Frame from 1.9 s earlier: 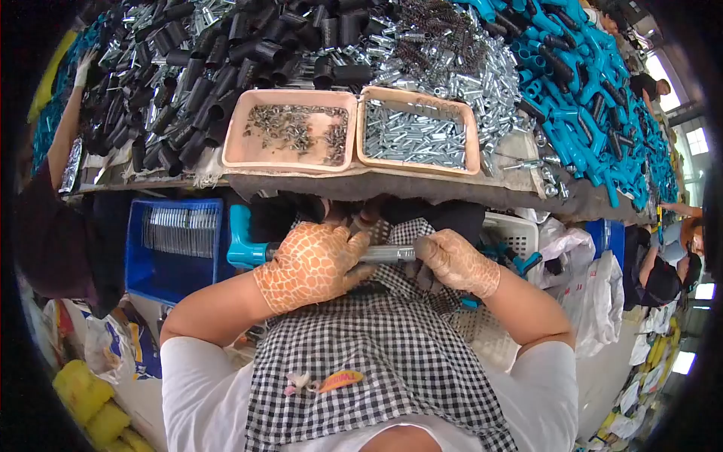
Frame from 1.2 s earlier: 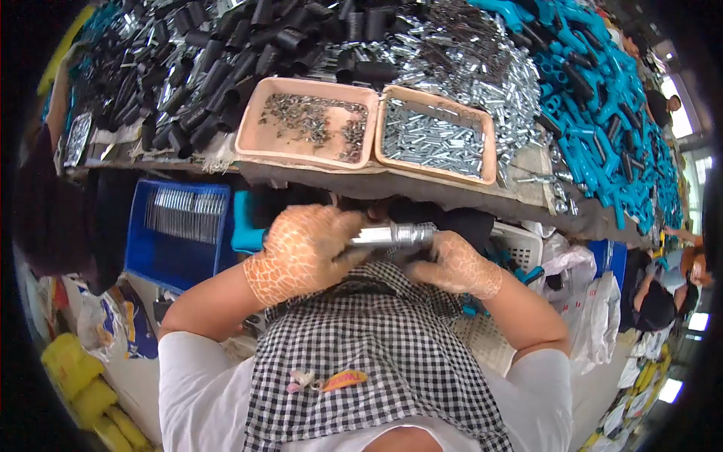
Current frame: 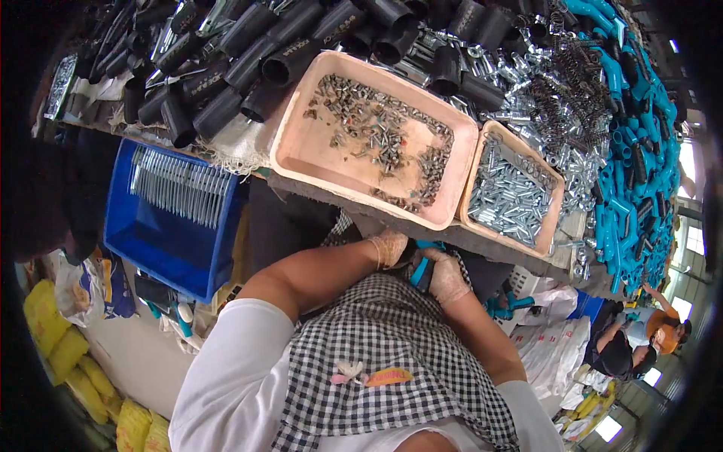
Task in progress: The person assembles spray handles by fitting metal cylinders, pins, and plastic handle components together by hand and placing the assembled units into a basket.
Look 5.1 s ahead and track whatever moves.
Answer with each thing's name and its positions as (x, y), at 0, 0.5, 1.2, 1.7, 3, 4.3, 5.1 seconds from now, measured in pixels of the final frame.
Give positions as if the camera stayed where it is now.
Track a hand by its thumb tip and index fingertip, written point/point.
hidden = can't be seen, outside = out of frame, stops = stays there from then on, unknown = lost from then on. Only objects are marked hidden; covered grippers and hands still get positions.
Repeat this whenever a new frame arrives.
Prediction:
assembled teal spray handle: (425, 251) hidden hidden (428, 297) (502, 293) hidden hidden
left hand: (413, 258)/(422, 231) (406, 222)/(413, 225) (383, 246)/(378, 236) (400, 220)/(412, 236) (456, 306)/(459, 301) (456, 88)/(433, 76) outside
right hand: (425, 246)/(417, 252) (395, 216)/(404, 216) (354, 234)/(354, 227) (458, 353)/(452, 323) (491, 296)/(497, 286) (558, 229)/(569, 210) (518, 241)/(528, 199)

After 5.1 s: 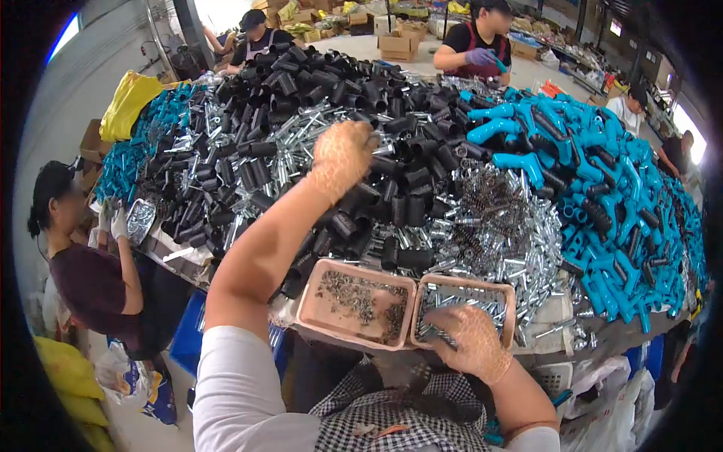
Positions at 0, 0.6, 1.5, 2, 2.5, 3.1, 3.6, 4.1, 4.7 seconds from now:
hollow metal cylinder: (438, 330) (486, 313) (457, 320) (452, 323) (455, 323) (457, 325) (445, 352) (507, 378) (488, 383)
stepped metal shaft: hidden hidden hidden hidden hidden hidden (388, 348) (384, 222) (374, 241)
metal plunger shaft: hidden hidden hidden hidden hidden hidden (430, 331) (522, 358) (469, 363)
left hand: (374, 142)/(366, 136) (410, 186)/(393, 170) (401, 141)/(400, 137) (399, 141)/(395, 138) (393, 149)/(394, 144) (393, 143)/(389, 127) (428, 332)/(426, 321) (397, 250)/(403, 231) (420, 304)/(431, 292)
right hand: (434, 341)/(430, 314) (471, 322)/(479, 305) (450, 329)/(455, 309) (449, 334)/(455, 311) (450, 334)/(456, 312) (450, 333)/(459, 306) (441, 358)/(447, 334) (516, 370)/(502, 355) (488, 397)/(491, 371)

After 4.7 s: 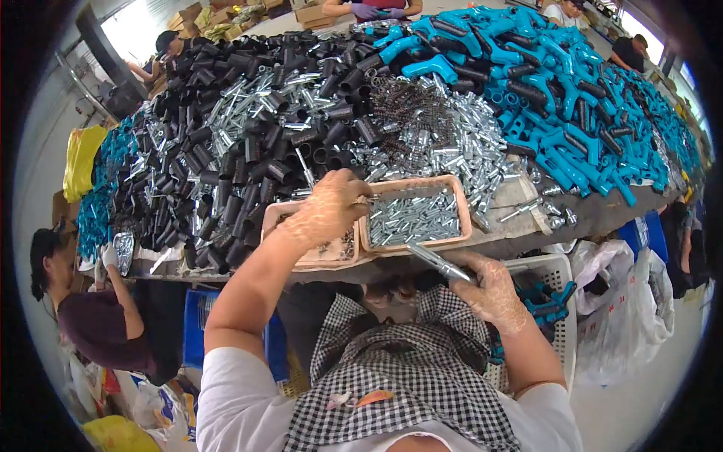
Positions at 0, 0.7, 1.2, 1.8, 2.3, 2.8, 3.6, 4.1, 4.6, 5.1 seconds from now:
hollow metal cylinder: (450, 269) (395, 317) (368, 317) (366, 314) (376, 311) (390, 310) (386, 309) (387, 309) (385, 308) (380, 311)
metal plunger shaft: (420, 251) hidden hidden hidden hidden (332, 299) (331, 302) (336, 302) (340, 304) (346, 305)
long thin metal pin: hidden hidden hidden hidden (294, 301) (344, 302) (346, 304) (350, 304) (353, 305) hidden
left hand: (358, 211)/(365, 196) (383, 334)/(381, 313) (250, 295)/(248, 292) (252, 310)/(252, 308) (276, 287)/(282, 281) (317, 288)/(327, 289) (315, 289)/(330, 295) (319, 288)/(335, 293) (323, 289)/(338, 295) (328, 290)/(344, 295)
right hand: (455, 283)/(449, 256) (392, 330)/(375, 290) (374, 330)/(368, 311) (370, 329)/(367, 307) (383, 323)/(379, 301) (397, 322)/(397, 302) (394, 320)/(389, 301) (394, 319)/(389, 302) (392, 319)/(387, 301) (388, 323)/(381, 302)

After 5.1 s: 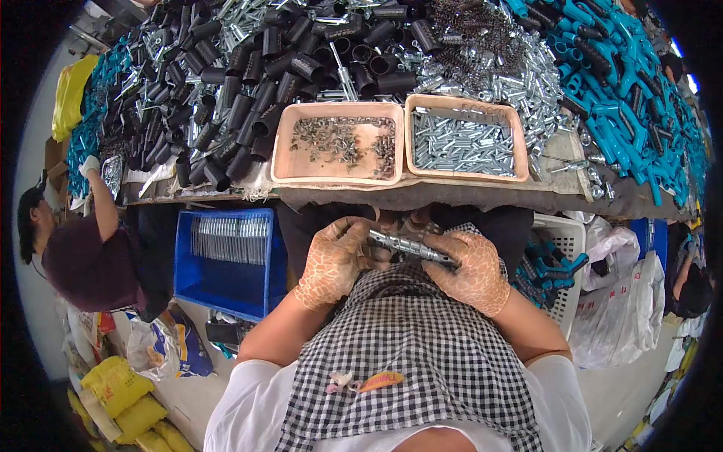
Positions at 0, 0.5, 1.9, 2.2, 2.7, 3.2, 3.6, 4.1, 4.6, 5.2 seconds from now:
hollow metal cylinder: (423, 251) (433, 255) (437, 254) (434, 259) (436, 262) (433, 261) (447, 254) (519, 228) (547, 231) (531, 236)
left hand: (361, 218)/(377, 225) (371, 222)/(390, 233) (374, 225)/(389, 230) (372, 228)/(388, 232) (378, 231)/(392, 234) (392, 239)/(400, 256) (413, 228)/(422, 237) (561, 85)/(551, 64) (581, 95)/(572, 76) (501, 90)/(499, 56)
right hand: (429, 266)/(426, 240) (437, 269)/(432, 243) (444, 269)/(446, 248) (437, 272)/(438, 250) (435, 275)/(437, 253) (436, 276)/(439, 254) (447, 275)/(447, 234) (512, 245)/(521, 219) (541, 242)/(545, 223) (529, 254)/(535, 232)

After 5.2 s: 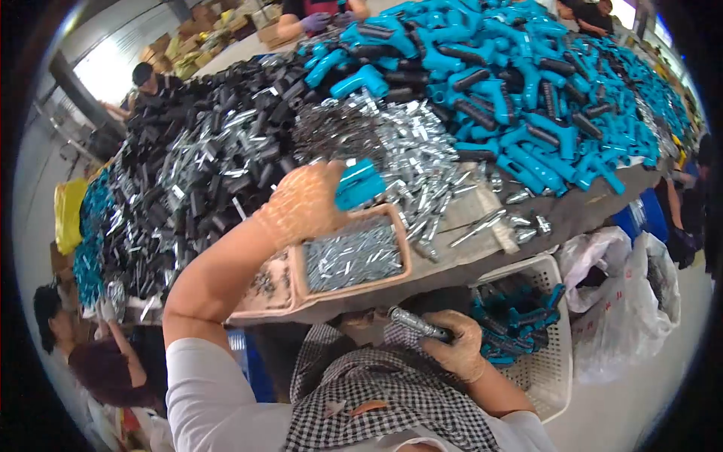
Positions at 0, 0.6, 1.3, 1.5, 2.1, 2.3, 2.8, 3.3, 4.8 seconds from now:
hollow metal cylinder: (421, 325) (346, 336) (341, 368) (319, 367) (383, 325) (373, 326) hidden hidden hidden
slotted teal plastic sleeve: (359, 192) (251, 286) (305, 366) (323, 367) (388, 325) (379, 326) (358, 350) (348, 369) (333, 367)
slotted teal plastic sleeve: (355, 173) (299, 247) stops
left hand: (342, 208)/(340, 171) (243, 281)/(236, 253) (277, 353)/(293, 356) (308, 349)/(322, 361) (355, 253)/(344, 248) (339, 276)/(342, 274) (343, 355)/(346, 343) (330, 377)/(330, 369) (323, 379)/(332, 352)
right hand: (423, 343)/(424, 321) (355, 351)/(353, 330) (329, 381)/(322, 351) (330, 384)/(325, 350) (390, 346)/(403, 329) (385, 345)/(395, 328) (358, 363)/(368, 344) (350, 380)/(354, 358) (350, 376)/(346, 356)

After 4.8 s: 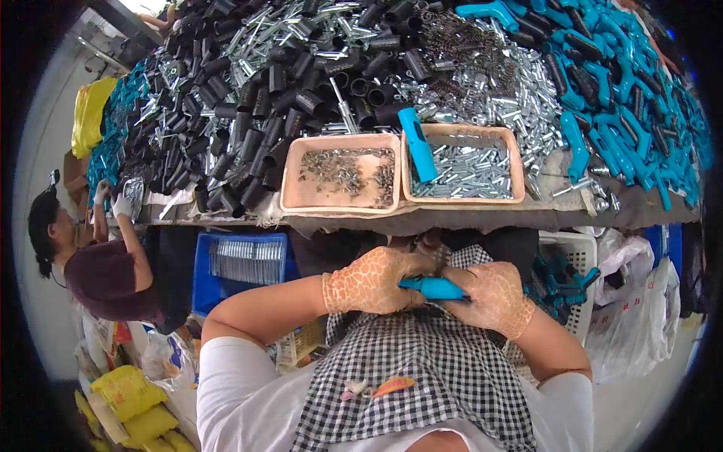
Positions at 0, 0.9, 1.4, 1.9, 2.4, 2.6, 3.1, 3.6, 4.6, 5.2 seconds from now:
hollow metal cylinder: hidden hidden hidden hidden hidden hidden (477, 284) (477, 286) (479, 316) (508, 285)
slotted teal plastic sleeve: (432, 288) (404, 256) (410, 247) (422, 263) (416, 291) (418, 291) (440, 225) (436, 231) (437, 261) (483, 216)
left hand: (419, 302)/(434, 270) (341, 191)/(336, 175) (331, 178)/(328, 175) (400, 269)/(407, 254) (383, 298)/(406, 276) (385, 296)/(407, 277) (358, 170)/(346, 161) (403, 213)/(402, 204) (424, 264)/(443, 222) (408, 66)/(392, 32)
right hand: (447, 301)/(450, 276) (438, 290)/(429, 253) (440, 282)/(432, 240) (441, 286)/(432, 248) (444, 310)/(423, 289) (441, 316)/(422, 266) (461, 262)/(444, 223) (461, 245)/(436, 235) (453, 300)/(431, 260) (505, 250)/(474, 220)

